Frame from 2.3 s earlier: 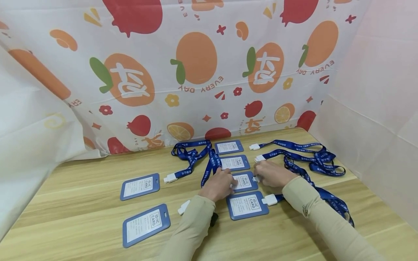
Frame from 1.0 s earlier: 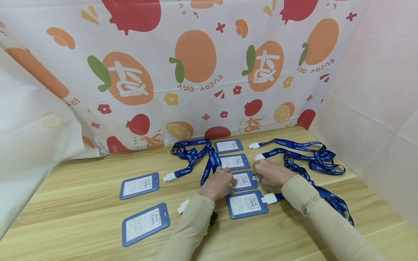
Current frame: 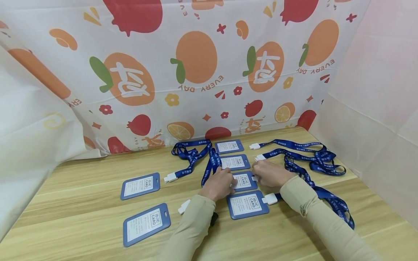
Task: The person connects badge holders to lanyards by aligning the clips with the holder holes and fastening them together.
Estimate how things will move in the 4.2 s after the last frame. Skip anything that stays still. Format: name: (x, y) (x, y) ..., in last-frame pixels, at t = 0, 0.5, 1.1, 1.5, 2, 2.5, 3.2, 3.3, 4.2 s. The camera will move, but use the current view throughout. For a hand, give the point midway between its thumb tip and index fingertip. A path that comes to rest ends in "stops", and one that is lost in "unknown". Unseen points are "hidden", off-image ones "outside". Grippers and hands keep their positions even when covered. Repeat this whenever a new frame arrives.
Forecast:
blue lanyard with white clip: (304, 174) (305, 175) (306, 176) (306, 177) (307, 177) (305, 174) (303, 171) (303, 170) (279, 178)
left hand: (225, 190) (225, 189) (225, 190) (225, 189) (225, 190) (226, 187) (224, 183) (225, 181) (221, 165)
right hand: (245, 177) (245, 178) (245, 177) (245, 178) (246, 178) (248, 179) (246, 178) (246, 176) (245, 158)

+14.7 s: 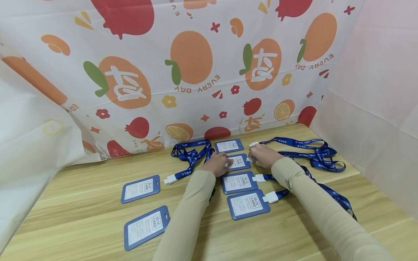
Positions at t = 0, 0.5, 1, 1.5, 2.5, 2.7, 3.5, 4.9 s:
left hand: (221, 167) (221, 167) (221, 166) (221, 167) (225, 169) (225, 170) (224, 169) (217, 154)
right hand: (241, 160) (241, 160) (240, 160) (241, 160) (240, 161) (240, 161) (240, 161) (240, 147)

